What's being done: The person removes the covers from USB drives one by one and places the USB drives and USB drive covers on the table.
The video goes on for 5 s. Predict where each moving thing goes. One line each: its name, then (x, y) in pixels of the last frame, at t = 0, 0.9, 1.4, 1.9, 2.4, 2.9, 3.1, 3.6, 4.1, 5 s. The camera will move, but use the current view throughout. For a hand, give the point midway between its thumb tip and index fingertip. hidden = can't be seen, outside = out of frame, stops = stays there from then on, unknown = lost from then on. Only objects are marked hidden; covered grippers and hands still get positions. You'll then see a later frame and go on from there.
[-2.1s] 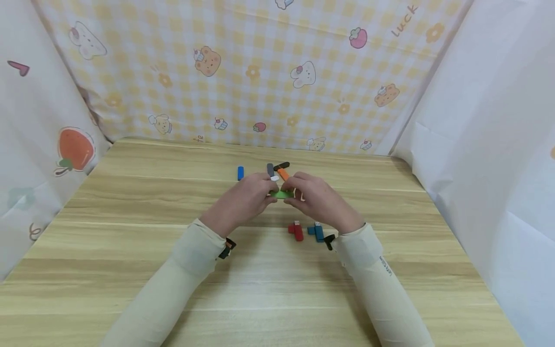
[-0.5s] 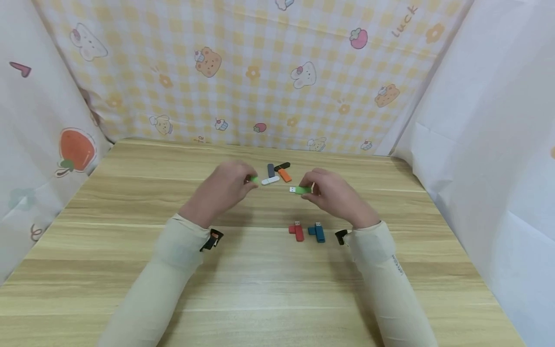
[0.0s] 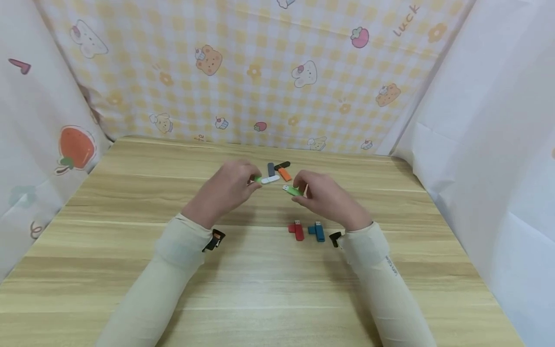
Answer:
green USB drive: (293, 191) hidden hidden hidden (279, 229) stops
green USB cap: (258, 179) (264, 185) (264, 186) (260, 196) (264, 205) (268, 213) (269, 216) (273, 224) stops
left hand: (257, 184) (261, 191) (261, 192) (258, 202) (262, 211) (262, 223) (262, 224) (265, 226) (265, 227) (245, 188)
right hand: (291, 197) (277, 227) (272, 237) (272, 238) (279, 223) (284, 219) stops

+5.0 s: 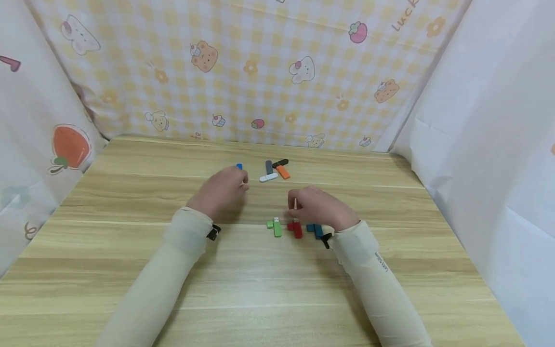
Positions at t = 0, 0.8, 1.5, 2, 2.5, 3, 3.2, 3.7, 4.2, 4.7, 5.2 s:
bright blue USB drive: (239, 167) (238, 167) (236, 177) (235, 183) (241, 182) (260, 188) (270, 190) (278, 190) (279, 188) stops
bright blue USB cap: hidden hidden hidden hidden (234, 185) (250, 187) (260, 189) (267, 188) stops
left hand: (243, 187) (238, 186) (232, 188) (227, 193) (226, 190) (247, 189) (257, 192) (266, 192) stops
right hand: (285, 216) (285, 215) (285, 215) (285, 214) (286, 214) (281, 195) (277, 192) stops

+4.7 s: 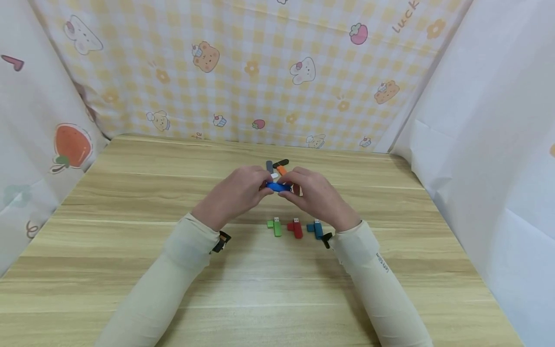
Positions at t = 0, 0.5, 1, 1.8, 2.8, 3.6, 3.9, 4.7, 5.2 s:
bright blue USB drive: (281, 187) (282, 187) (300, 181) (276, 192) hidden hidden (256, 230) stops
bright blue USB cap: (270, 185) (271, 186) (246, 174) (247, 175) (250, 178) (250, 180) (247, 185) hidden hidden
left hand: (270, 191) (270, 192) (247, 180) (245, 180) (247, 183) (248, 186) (245, 192) (243, 221) (244, 222)
right hand: (275, 193) (278, 192) (294, 185) (272, 198) (250, 226) (246, 233) (252, 223) (272, 203) (273, 203)

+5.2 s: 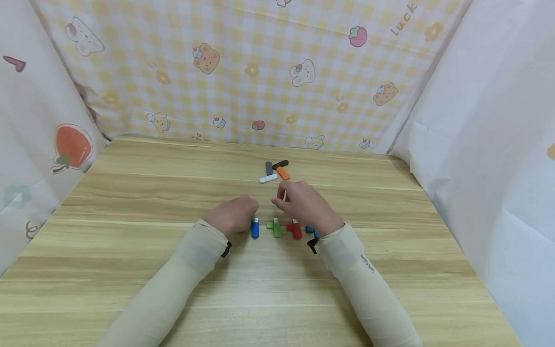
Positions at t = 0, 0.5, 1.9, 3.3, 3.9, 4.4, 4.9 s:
white USB drive: (270, 178) (270, 178) (270, 178) (271, 177) (262, 187) (261, 192) (260, 193)
left hand: (244, 223) (243, 225) (245, 188) (263, 184) (253, 196) (247, 195) (246, 195)
right hand: (272, 204) (277, 201) (295, 190) stops

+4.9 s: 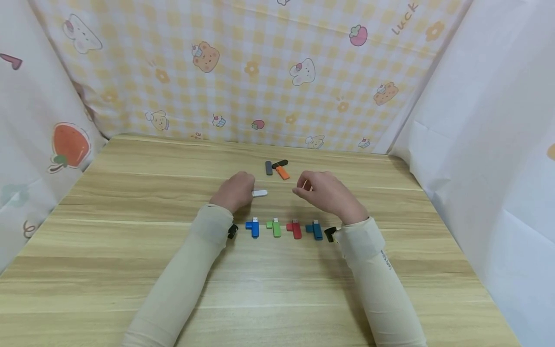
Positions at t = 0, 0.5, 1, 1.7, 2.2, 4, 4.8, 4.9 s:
white USB drive: (260, 193) (265, 186) (281, 180) (290, 176) (288, 175) (338, 164) (326, 169) (322, 172)
white USB cap: hidden (256, 185) (271, 179) (278, 176) (277, 175) (219, 149) (255, 156) (255, 155)
left hand: (246, 194) (250, 187) (268, 182) (280, 179) (279, 178) (223, 152) (255, 156) (256, 156)
right hand: (293, 192) (293, 190) (283, 182) (283, 179) (282, 177) (333, 165) (322, 172) (319, 175)

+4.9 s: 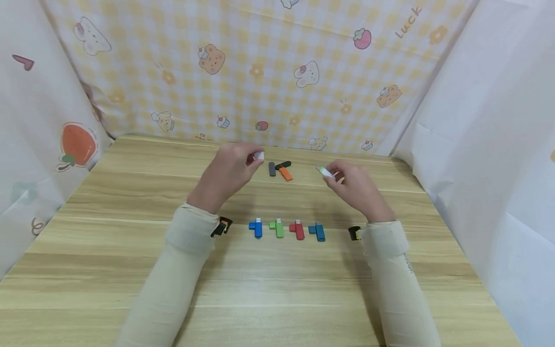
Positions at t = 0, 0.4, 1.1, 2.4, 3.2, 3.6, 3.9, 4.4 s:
white USB drive: (325, 173) (316, 183) hidden (317, 211) stops
white USB cap: (259, 155) (267, 162) (298, 185) hidden (310, 208) stops
left hand: (261, 157) (266, 164) (298, 188) (306, 206) (300, 196) (274, 183) (258, 176) (258, 175)
right hand: (323, 176) (313, 184) (311, 203) (317, 206) (318, 200) (316, 194) (312, 188) (294, 176)

